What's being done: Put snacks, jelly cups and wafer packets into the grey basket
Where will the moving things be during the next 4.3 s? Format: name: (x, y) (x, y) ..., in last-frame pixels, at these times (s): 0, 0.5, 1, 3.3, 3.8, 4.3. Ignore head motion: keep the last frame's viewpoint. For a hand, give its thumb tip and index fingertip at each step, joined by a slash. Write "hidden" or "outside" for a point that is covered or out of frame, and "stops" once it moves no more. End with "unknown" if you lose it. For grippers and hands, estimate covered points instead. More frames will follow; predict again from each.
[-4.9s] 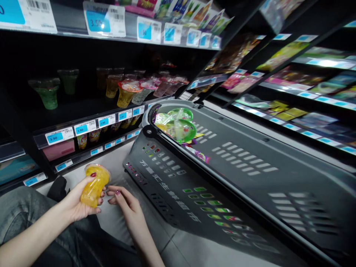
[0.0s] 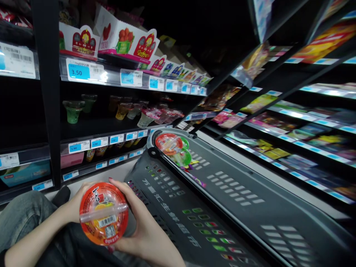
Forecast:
yellow jelly cup with orange lid: (103, 214) (104, 216) (108, 195) hidden hidden hidden
right hand: (106, 247)/(109, 180) (107, 250)/(107, 182) (114, 224)/(115, 171) (192, 193)/(193, 187) (154, 124)/(153, 122) (113, 108)/(122, 103)

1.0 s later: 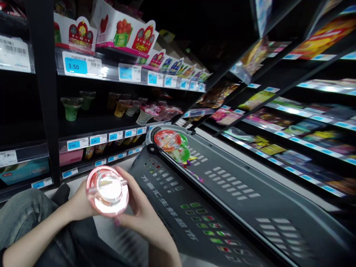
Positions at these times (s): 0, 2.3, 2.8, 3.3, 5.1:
yellow jelly cup with orange lid: (121, 107) (121, 107) (121, 107) (117, 110) (115, 218)
left hand: (113, 207)/(109, 193) (106, 200)/(111, 200) (106, 198)/(110, 198) (112, 198)/(110, 190) (119, 219)/(119, 206)
right hand: (112, 219)/(114, 168) (191, 188)/(191, 182) (153, 121)/(152, 118) (112, 105)/(121, 100) (103, 226)/(135, 197)

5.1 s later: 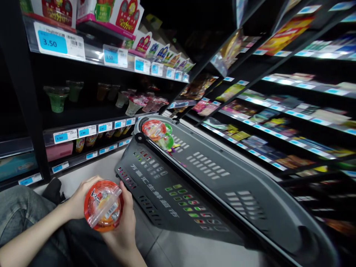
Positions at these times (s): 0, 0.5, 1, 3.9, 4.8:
yellow jelly cup with orange lid: (103, 205) (104, 203) (105, 202) (103, 204) (113, 195)
left hand: (107, 206)/(108, 193) (110, 207)/(109, 194) (109, 204)/(108, 191) (107, 198)/(106, 193) (106, 218)/(110, 194)
right hand: (92, 214)/(122, 183) (93, 212)/(120, 180) (95, 210)/(121, 179) (94, 212)/(119, 182) (125, 200)/(116, 180)

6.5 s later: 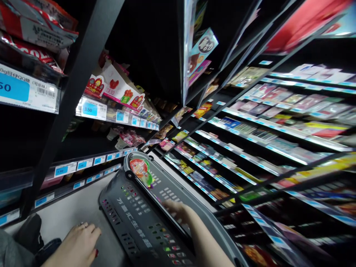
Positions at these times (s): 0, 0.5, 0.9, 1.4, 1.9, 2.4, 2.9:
pale jelly cup with pink lid: (122, 142) (126, 139) (128, 138) (97, 235) outside stops

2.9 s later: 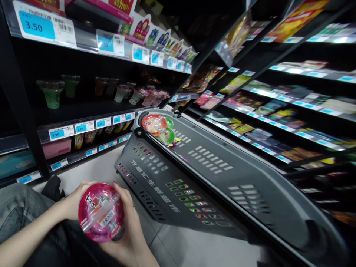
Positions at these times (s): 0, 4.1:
pale jelly cup with pink lid: (101, 212) (109, 188)
right hand: (94, 236)/(115, 184) (101, 210)/(114, 176)

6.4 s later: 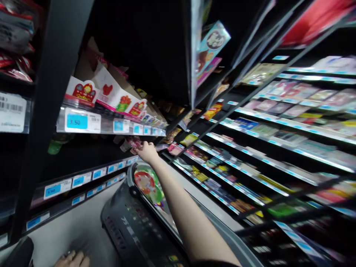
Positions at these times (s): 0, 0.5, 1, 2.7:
pale jelly cup with pink lid: hidden hidden (121, 173) outside

